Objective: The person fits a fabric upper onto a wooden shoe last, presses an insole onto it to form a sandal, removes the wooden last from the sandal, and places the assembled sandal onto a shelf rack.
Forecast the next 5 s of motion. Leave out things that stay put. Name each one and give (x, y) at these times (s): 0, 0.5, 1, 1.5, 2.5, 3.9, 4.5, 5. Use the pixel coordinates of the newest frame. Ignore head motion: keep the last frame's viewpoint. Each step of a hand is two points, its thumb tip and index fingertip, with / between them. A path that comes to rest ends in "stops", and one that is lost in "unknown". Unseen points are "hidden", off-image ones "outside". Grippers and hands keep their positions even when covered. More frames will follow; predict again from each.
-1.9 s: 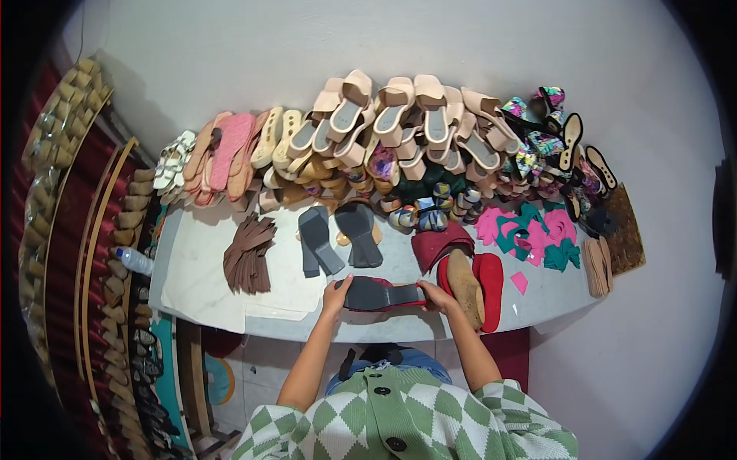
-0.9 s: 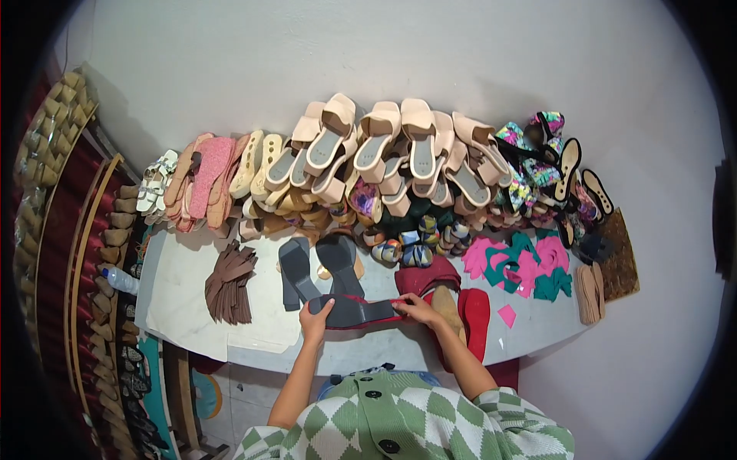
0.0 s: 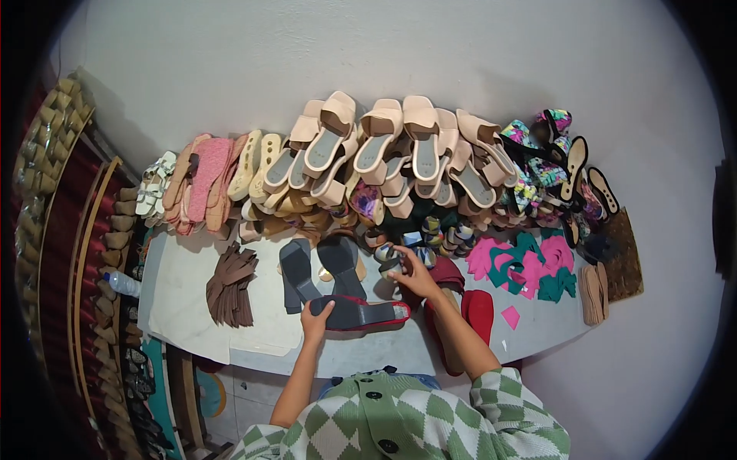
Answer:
patterned block heel: (390, 264) (418, 299) (401, 313) (402, 316) (397, 316) stops
right hand: (391, 275)/(394, 250) (406, 309)/(415, 291) (401, 327)/(398, 303) (401, 329)/(402, 306) (402, 297)/(400, 305) (392, 327)/(393, 306) (396, 298)/(396, 302) (400, 299)/(400, 305)

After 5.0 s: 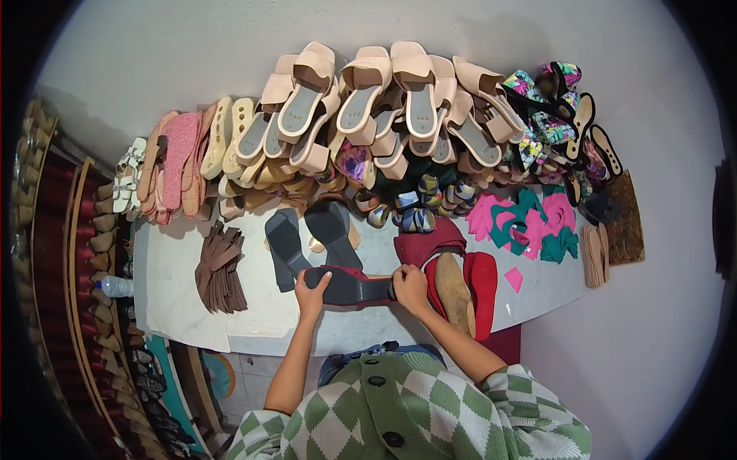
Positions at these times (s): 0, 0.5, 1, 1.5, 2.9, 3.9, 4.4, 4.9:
red sandal with maroon strap: (351, 287) (351, 292) (353, 288) (351, 289) (357, 300) (350, 313) (345, 318) (348, 323)
patterned block heel: (394, 289) (392, 294) (395, 290) (393, 292) (397, 304) (403, 315) hidden hidden
wooden shoe last: hidden hidden hidden hidden (384, 289) (378, 298) (376, 313) (365, 314)
left hand: (329, 273)/(320, 275) (330, 279)/(320, 280) (328, 274)/(319, 275) (330, 277)/(320, 278) (327, 300)/(320, 288) (337, 329)/(327, 306) (340, 333)/(326, 316) (362, 328)/(356, 299)
right hand: (399, 270)/(399, 276) (403, 274)/(403, 279) (401, 269)/(399, 276) (402, 273)/(403, 277) (403, 312)/(396, 284) (401, 316)/(405, 302) (405, 326)/(409, 314) (384, 311)/(389, 305)

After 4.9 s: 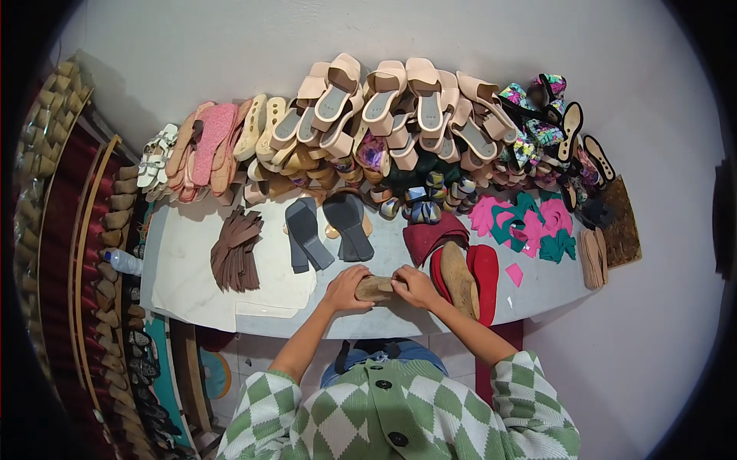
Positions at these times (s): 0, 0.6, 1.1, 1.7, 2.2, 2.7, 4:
red sandal with maroon strap: (359, 297) (360, 286) (363, 287) (362, 289) (355, 291) (355, 291) (384, 289)
wooden shoe last: (375, 289) (378, 283) (380, 285) (379, 287) (381, 289) (390, 289) (491, 274)
left hand: (371, 303)/(368, 274) (372, 296)/(372, 270) (374, 298)/(373, 273) (374, 301)/(372, 273) (362, 310)/(341, 275) (358, 311)/(337, 279) (366, 309)/(355, 276)
right hand: (394, 284)/(398, 280) (401, 283)/(401, 281) (402, 281)/(404, 280) (401, 283)/(403, 281) (398, 302)/(389, 279) (420, 296)/(405, 275) (490, 302)/(503, 291)

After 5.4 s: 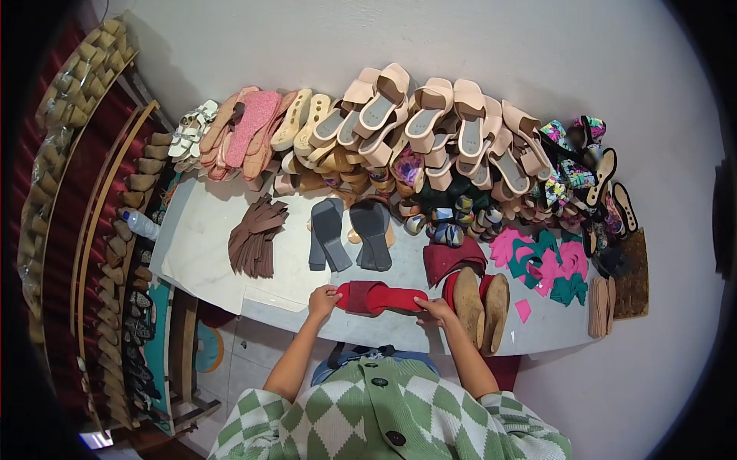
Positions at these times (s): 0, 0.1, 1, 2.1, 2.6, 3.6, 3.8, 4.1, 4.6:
red sandal with maroon strap: (380, 298) (378, 299) (257, 360) (95, 324) (68, 314) (76, 331) stops
patterned block heel: hidden hidden hidden (108, 310) (83, 319) (78, 348) stops
left hand: (340, 295)/(336, 290) (338, 296)/(334, 292) (241, 391)/(239, 389) (90, 344)/(90, 343) (58, 319)/(59, 314) stops
right hand: (414, 298)/(417, 305) (415, 298)/(416, 304) (277, 326)/(283, 326) (99, 301)/(109, 303) (77, 310)/(82, 310) (72, 345)/(80, 340) stops

